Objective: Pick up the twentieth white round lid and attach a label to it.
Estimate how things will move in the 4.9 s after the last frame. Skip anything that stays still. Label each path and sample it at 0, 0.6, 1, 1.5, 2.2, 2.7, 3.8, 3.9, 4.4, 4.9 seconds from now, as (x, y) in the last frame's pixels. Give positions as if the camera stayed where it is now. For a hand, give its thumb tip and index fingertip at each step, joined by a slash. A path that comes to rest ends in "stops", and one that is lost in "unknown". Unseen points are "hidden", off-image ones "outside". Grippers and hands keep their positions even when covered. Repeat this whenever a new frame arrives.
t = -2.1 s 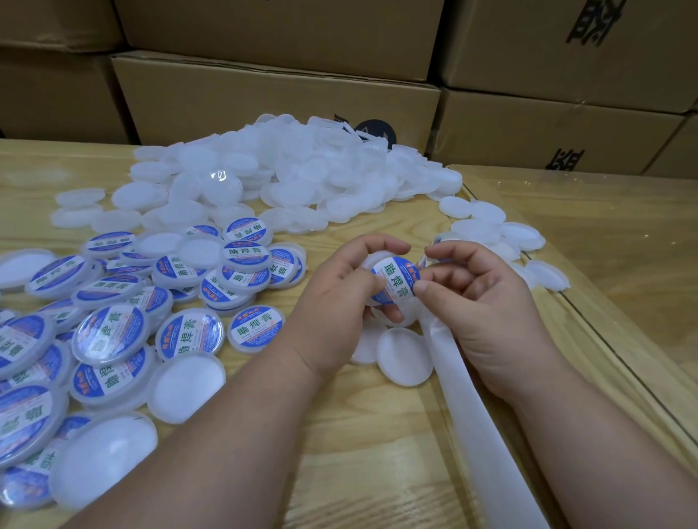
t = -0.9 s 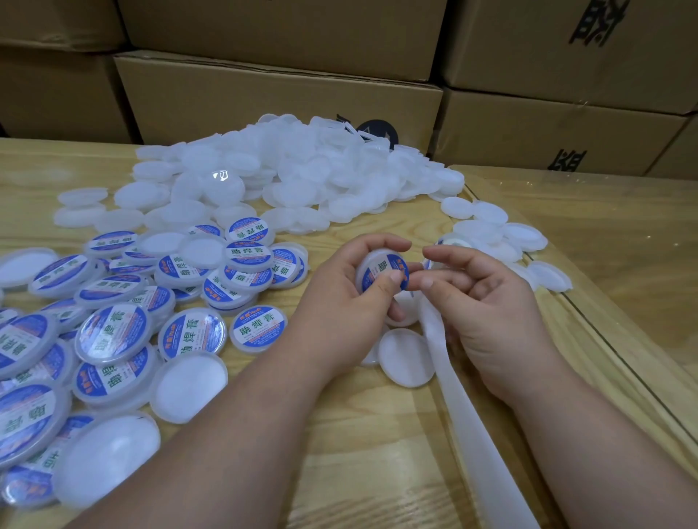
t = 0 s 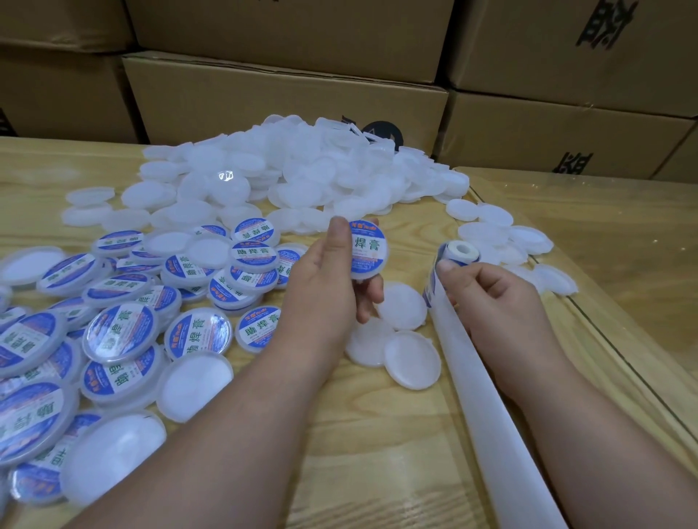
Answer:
white round lid with blue label: (361, 250) (242, 255) stops
white round lid: (402, 307) (402, 307) (407, 307) (387, 284) (370, 256) (389, 282) (363, 266) (361, 266) (368, 269) (371, 269)
round blue label: hidden hidden hidden (439, 283) (434, 280) (428, 285) (403, 275) (403, 274) (417, 272) (429, 261)
left hand: (339, 213)/(381, 242) (288, 213)/(299, 216) (416, 312)/(421, 276) (408, 302)/(413, 244) (387, 252)/(396, 223) (433, 293)/(421, 277) (377, 275)/(402, 252) (377, 274)/(402, 251) (390, 269)/(413, 264) (400, 254)/(421, 254)
right hand: (441, 259)/(446, 298) (434, 288)/(431, 293) (452, 299)/(445, 306) (447, 299)/(435, 301) (435, 293)/(430, 298) (420, 299)/(427, 305) (467, 302)/(450, 274) (462, 288)/(456, 267) (437, 289)/(430, 270) (442, 273)/(448, 260)

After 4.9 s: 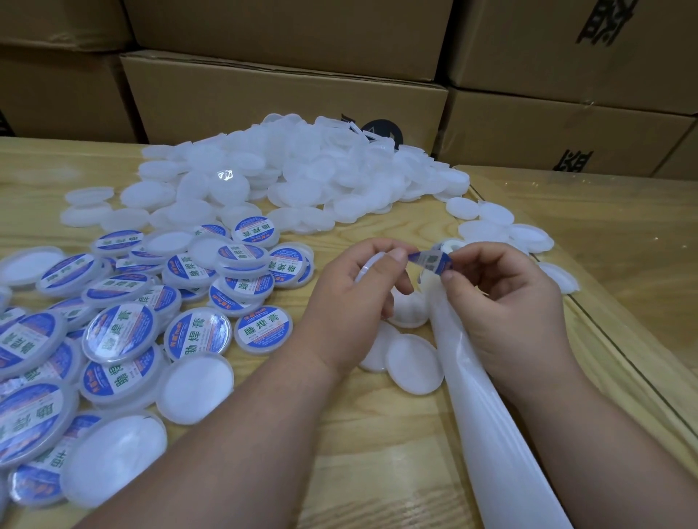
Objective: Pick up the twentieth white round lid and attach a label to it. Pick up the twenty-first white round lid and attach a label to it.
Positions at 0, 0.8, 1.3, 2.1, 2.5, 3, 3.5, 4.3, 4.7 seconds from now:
white round lid: (372, 268) (391, 269) (397, 274) (398, 275) (391, 269) (383, 265) (334, 229) (173, 276) (173, 276)
round blue label: (430, 260) (405, 274) (402, 280) (401, 279) (393, 271) (385, 267) (335, 227) (173, 274) (173, 274)
left hand: (401, 253)/(422, 252) (381, 244)/(409, 244) (392, 283)/(430, 245) (412, 261)/(429, 248) (408, 273)/(413, 236) (413, 275)/(406, 237) (361, 231)/(375, 244) (414, 282)/(415, 263) (431, 316)/(421, 269)
right hand: (443, 272)/(449, 259) (423, 281)/(444, 269) (425, 282)/(445, 274) (425, 279)/(445, 276) (432, 272)/(448, 274) (467, 268)/(466, 272) (465, 272)/(462, 274) (461, 269)/(457, 278) (434, 267)/(439, 287)

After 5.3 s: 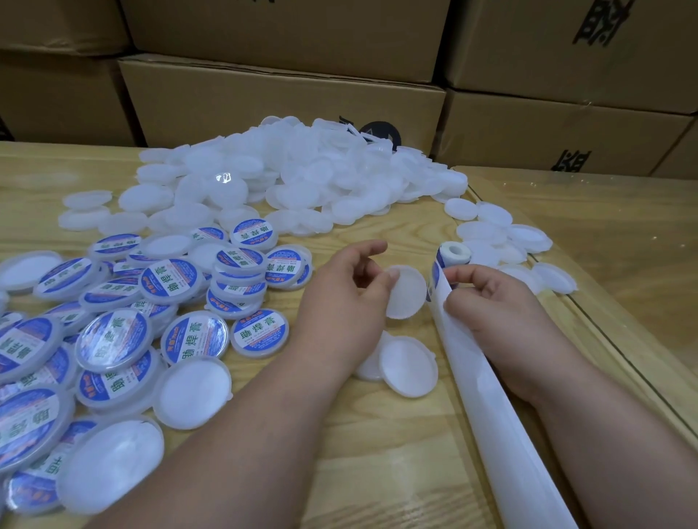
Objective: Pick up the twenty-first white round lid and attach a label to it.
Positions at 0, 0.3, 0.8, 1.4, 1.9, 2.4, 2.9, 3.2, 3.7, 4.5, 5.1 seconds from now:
white round lid: (401, 291) (368, 265) (360, 272) (388, 292) (401, 306) (397, 300) (398, 302) (397, 301) (350, 267) (363, 273) (365, 269)
label roll with backing strip: (447, 273) (442, 276) (438, 273) (439, 271) (440, 269) (438, 263) (440, 263) (440, 264) (439, 265) (437, 254) (437, 254)
round blue label: hidden (432, 289) (418, 286) hidden hidden (427, 297) (428, 301) (424, 296) (397, 269) (409, 289) (426, 262)
left hand: (392, 266)/(390, 244) (352, 247)/(371, 241) (403, 263)/(384, 268) (409, 290)/(421, 292) (411, 314)/(429, 311) (430, 298)/(437, 281) (450, 313)/(433, 285) (422, 300)/(434, 283) (370, 276)/(392, 266) (380, 285)/(408, 276) (385, 281)/(386, 245)
right hand: (449, 304)/(424, 282) (456, 320)/(413, 298) (443, 317)/(411, 301) (442, 293)/(423, 276) (447, 293)/(431, 270) (433, 270)/(417, 303) (436, 306)/(431, 321) (431, 305)/(429, 321) (456, 301)/(475, 311) (429, 296)/(415, 274) (437, 279)/(444, 254)

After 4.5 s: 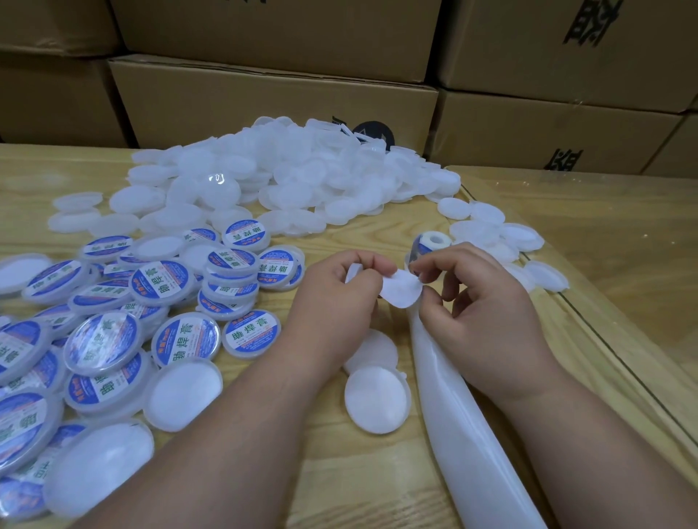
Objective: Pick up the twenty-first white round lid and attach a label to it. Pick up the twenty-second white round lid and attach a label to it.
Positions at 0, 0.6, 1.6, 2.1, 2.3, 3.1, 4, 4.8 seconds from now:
white round lid: (353, 273) (356, 269) (357, 267) (375, 277) (378, 281) (380, 282) (370, 267) (308, 229)
round blue label: (400, 288) (417, 262) (422, 258) (385, 282) (385, 281) (385, 282) (370, 267) (308, 229)
left hand: (371, 285)/(399, 276) (376, 280)/(377, 245) (359, 271)/(370, 238) (360, 280)/(396, 244) (367, 277)/(401, 244) (371, 275)/(407, 249) (353, 227)/(379, 246) (303, 210)/(325, 218)
right hand: (421, 295)/(406, 273) (429, 278)/(434, 253) (438, 269)/(442, 258) (406, 284)/(407, 267) (406, 283)/(412, 265) (403, 286)/(408, 269) (441, 268)/(435, 269) (465, 259)/(457, 259)

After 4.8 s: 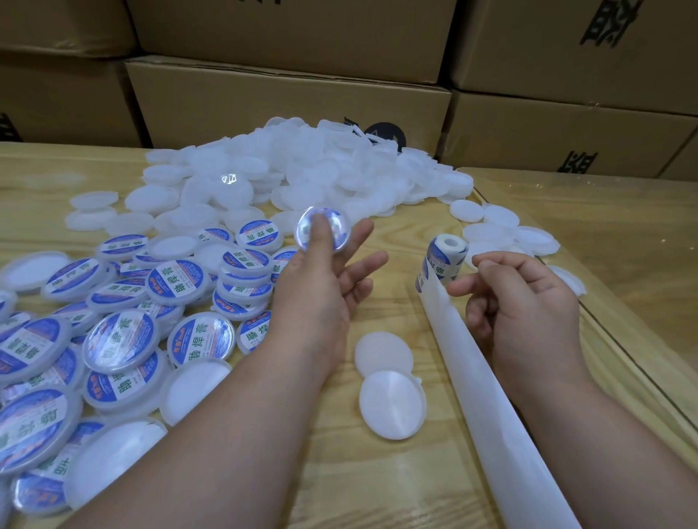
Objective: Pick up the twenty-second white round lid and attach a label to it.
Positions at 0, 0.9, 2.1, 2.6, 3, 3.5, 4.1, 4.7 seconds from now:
white round lid: (323, 230) (286, 243) stops
white round lid: (384, 357) hidden (408, 331) (403, 301) (394, 275) (387, 276) (389, 280) (392, 284)
round blue label: (323, 230) (286, 242) stops
round blue label: hidden hidden (438, 275) (438, 280) (430, 280) (426, 278) (425, 284) (425, 290)
left hand: (319, 211)/(340, 219) (415, 333)/(449, 336) (449, 345)/(420, 294) (423, 316)/(433, 284) (413, 267)/(432, 278) (422, 279)/(416, 268) (402, 244)/(422, 274) (428, 286)/(429, 274)
right hand: (483, 263)/(475, 262) (482, 271)/(473, 270) (459, 296)/(443, 278) (459, 304)/(432, 286) (455, 304)/(433, 294) (450, 311)/(423, 297) (408, 296)/(423, 306) (419, 300)/(413, 301)

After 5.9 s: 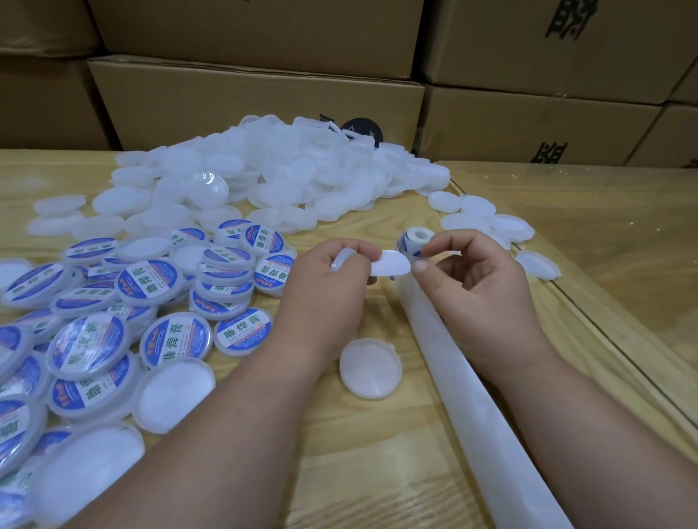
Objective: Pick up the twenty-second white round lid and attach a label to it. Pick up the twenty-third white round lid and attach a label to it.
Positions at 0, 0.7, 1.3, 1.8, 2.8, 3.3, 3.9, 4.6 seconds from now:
white round lid: (344, 260) (342, 258) (351, 251) (358, 261) (361, 263) (361, 263) (360, 261) (355, 255)
round blue label: (388, 264) (394, 263) (410, 239) (373, 268) (371, 265) (369, 264) (365, 262) (357, 256)
left hand: (361, 261)/(385, 254) (369, 253)/(391, 259) (333, 222)/(365, 216) (351, 252)/(378, 232) (361, 224)/(383, 231) (361, 218)/(386, 228) (367, 237)/(378, 230) (367, 255)/(366, 224)
right hand: (417, 265)/(422, 249) (408, 275)/(405, 264) (443, 274)/(429, 237) (449, 268)/(426, 271) (446, 262)/(442, 272) (443, 263)/(439, 272) (448, 262)/(443, 271) (452, 256)/(438, 262)

